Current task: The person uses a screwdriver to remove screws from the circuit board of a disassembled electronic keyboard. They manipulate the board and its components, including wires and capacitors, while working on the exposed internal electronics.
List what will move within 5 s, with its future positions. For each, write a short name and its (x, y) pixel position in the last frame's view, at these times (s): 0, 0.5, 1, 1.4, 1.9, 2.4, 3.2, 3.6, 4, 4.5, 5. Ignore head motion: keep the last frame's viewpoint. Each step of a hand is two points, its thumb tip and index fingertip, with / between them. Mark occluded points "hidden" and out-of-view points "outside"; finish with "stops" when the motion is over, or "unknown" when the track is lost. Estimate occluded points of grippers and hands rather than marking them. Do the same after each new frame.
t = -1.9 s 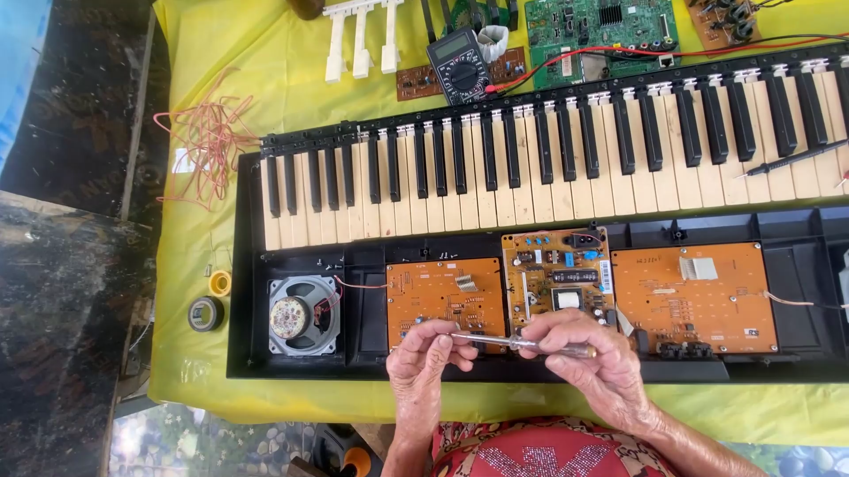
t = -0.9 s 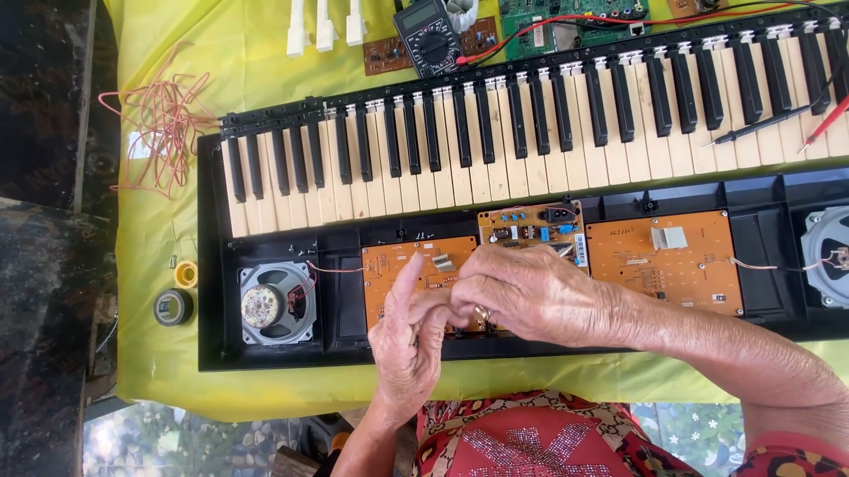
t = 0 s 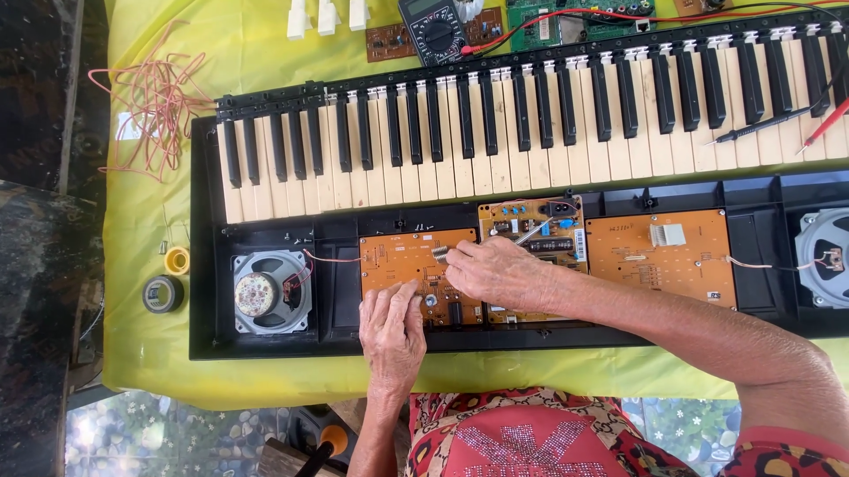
small screwdriver with clear handle and brass cap: (529, 235) (523, 243) (527, 243) (528, 248) (586, 250) (644, 341) (634, 351) (522, 318) (503, 309) (506, 308) (482, 282)
left hand: (417, 297)/(415, 282) (417, 295)/(417, 281) (416, 296)/(416, 284) (417, 295)/(417, 285) (438, 297)/(436, 289) (463, 296)/(456, 292) (462, 297)/(459, 289) (452, 295)/(455, 288) stops
right hand: (459, 269)/(466, 273) (459, 266)/(460, 271) (452, 274)/(461, 273) (456, 277)/(461, 276) (494, 290)/(503, 279) (644, 371)/(645, 347) (640, 369)/(641, 354) (512, 324)/(515, 310) (496, 316)/(499, 302) (500, 310)/(502, 300) (469, 281)/(478, 269)

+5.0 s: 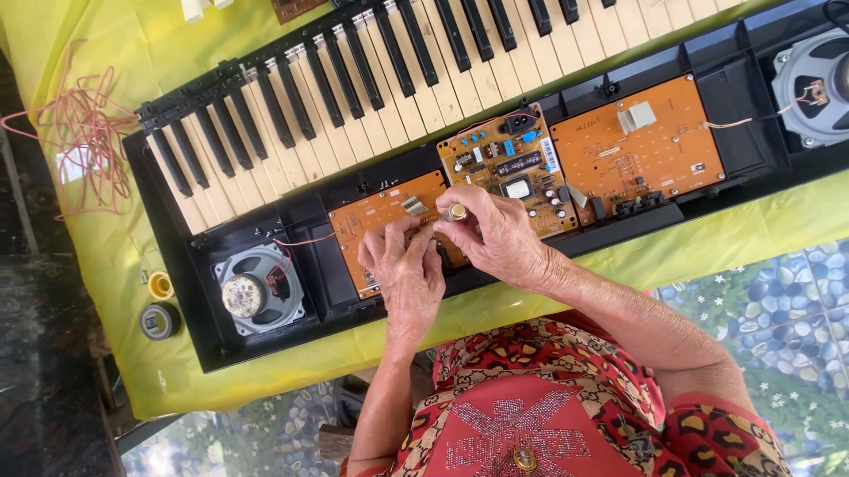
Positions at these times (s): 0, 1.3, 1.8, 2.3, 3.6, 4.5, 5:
small screwdriver with clear handle and brass cap: (452, 216) (442, 224) (412, 242) (409, 235) hidden (433, 238) (431, 199)
left hand: (430, 243)/(435, 234) (425, 249)/(430, 238) (425, 247)/(431, 249) (430, 227)/(430, 237) (431, 243)/(421, 233) (440, 237)/(432, 235) (381, 191)/(376, 190)
right hand: (440, 219)/(444, 203) (433, 228)/(427, 214) (418, 234)/(397, 220) (405, 241)/(404, 231) (420, 256)/(408, 249) (421, 255)/(410, 245) (429, 208)/(420, 192)

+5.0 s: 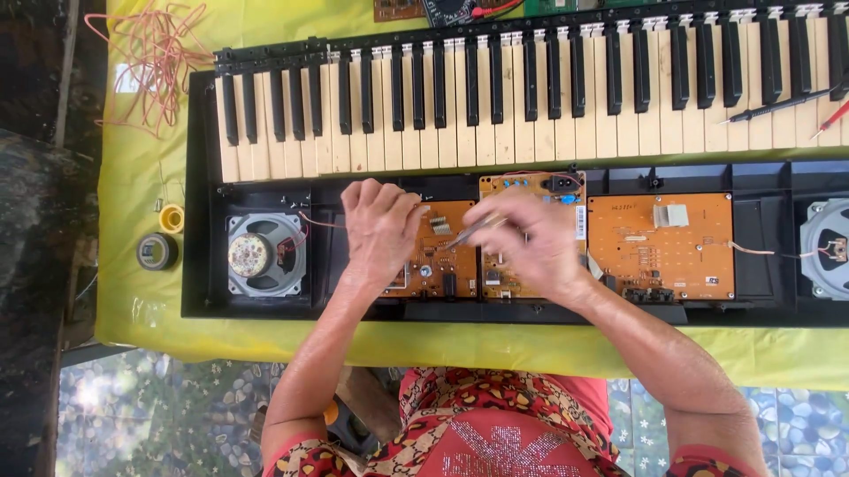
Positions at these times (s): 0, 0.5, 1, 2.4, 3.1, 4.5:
small screwdriver with clear handle and brass cap: (474, 229) (460, 187) (471, 182) (470, 190) (429, 208) (518, 229)
left hand: (419, 204)/(415, 202) (411, 210)/(420, 203) (409, 202)/(418, 194) (423, 195)/(423, 193) (424, 213)/(429, 220) (401, 249)/(405, 249)
right hand: (469, 237)/(466, 219) (463, 187)/(459, 173) (474, 186)/(474, 169) (475, 192)/(472, 173) (431, 215)/(430, 213) (400, 252)/(400, 256)

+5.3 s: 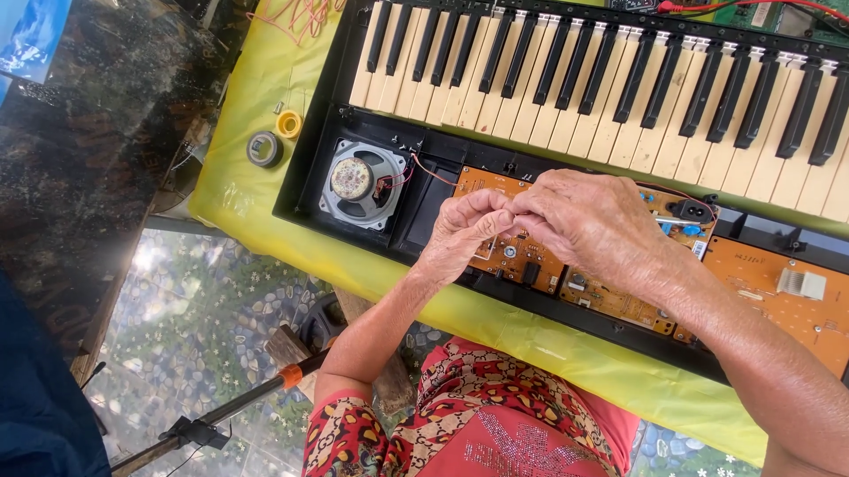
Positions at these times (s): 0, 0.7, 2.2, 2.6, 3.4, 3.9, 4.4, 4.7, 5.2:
small screwdriver with clear handle and brass cap: (667, 221) (678, 214) (607, 197) (603, 191) (601, 196) (584, 203) (562, 211) (547, 217) (540, 220)
left hand: (517, 213)/(523, 213) (517, 215)/(520, 212) (495, 234)/(491, 234) (495, 234)/(491, 234) (495, 233)/(493, 233) (504, 230)/(509, 224) (493, 236)/(516, 223) stops
right hand: (524, 210)/(525, 219) (536, 202)/(538, 214) (515, 211)/(518, 206) (515, 216)/(519, 207) (512, 221)/(517, 206) (522, 210)/(539, 214) (536, 208)/(537, 199) (538, 224)/(540, 210) (536, 225)/(540, 218)

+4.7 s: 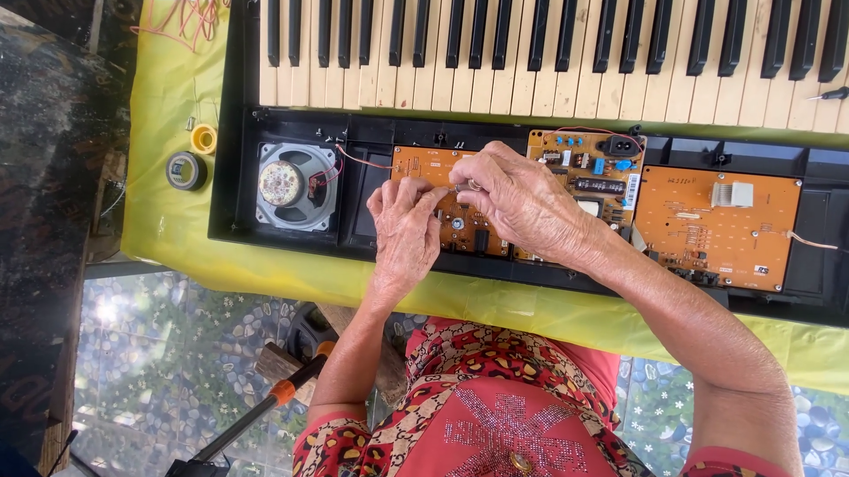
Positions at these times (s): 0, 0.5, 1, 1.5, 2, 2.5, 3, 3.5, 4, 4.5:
small screwdriver with clear handle and brass cap: (468, 186) (461, 190) (443, 195) (425, 200) (418, 195) (427, 177) (441, 176) (428, 196) (454, 184) (501, 114)
left hand: (427, 214)/(446, 195) (430, 218)/(446, 197) (432, 213)/(442, 197) (454, 188)/(449, 194) (463, 198)/(452, 199) (442, 182)/(433, 190) (461, 181)/(456, 181) (447, 198)/(437, 197) (465, 263)/(449, 209) (473, 269)/(453, 239)
right hand: (462, 195)/(460, 180) (459, 196)/(459, 188) (448, 185)/(435, 177) (450, 180)/(422, 172) (428, 195)/(429, 195) (419, 184)/(434, 178) (427, 183)/(429, 175) (425, 203)/(421, 198) (449, 196)/(445, 173) (494, 118)/(494, 99)

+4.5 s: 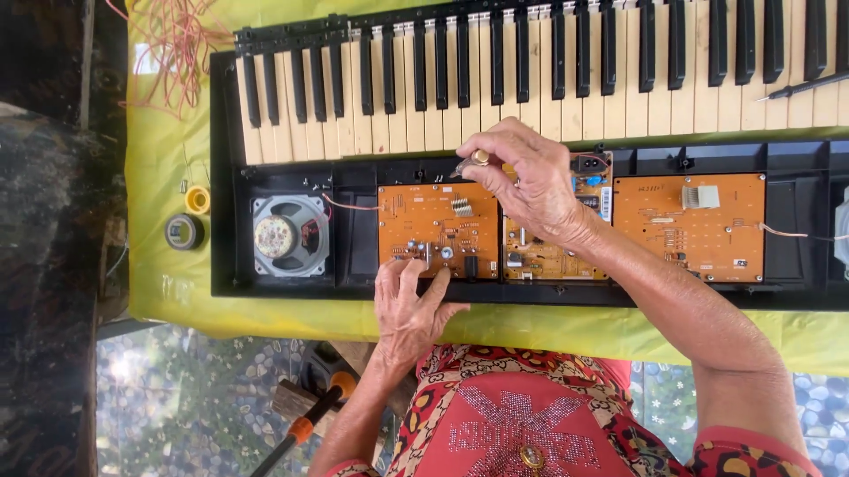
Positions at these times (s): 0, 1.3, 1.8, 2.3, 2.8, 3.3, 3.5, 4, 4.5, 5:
small screwdriver with clear handle and brass cap: (471, 162) (461, 161) (457, 161) (502, 168) (772, 239) (826, 260) (837, 256) (821, 246) (799, 259) (784, 267)
left hand: (467, 300)/(445, 273) (425, 191)/(427, 190) (423, 195)/(430, 188) (421, 190)/(432, 180) (468, 191)/(467, 188) (642, 237)/(673, 197) (655, 238)/(698, 198) (686, 228)/(694, 232) (726, 187)/(769, 116) (662, 204)/(693, 146)
right hand: (465, 166)/(463, 150) (451, 171)/(443, 153) (448, 169)/(439, 153) (486, 178)/(478, 158) (751, 260)/(766, 216) (807, 277)/(827, 238) (822, 275)/(837, 238) (811, 265)/(813, 235) (764, 182)/(751, 171) (691, 213)/(705, 215)

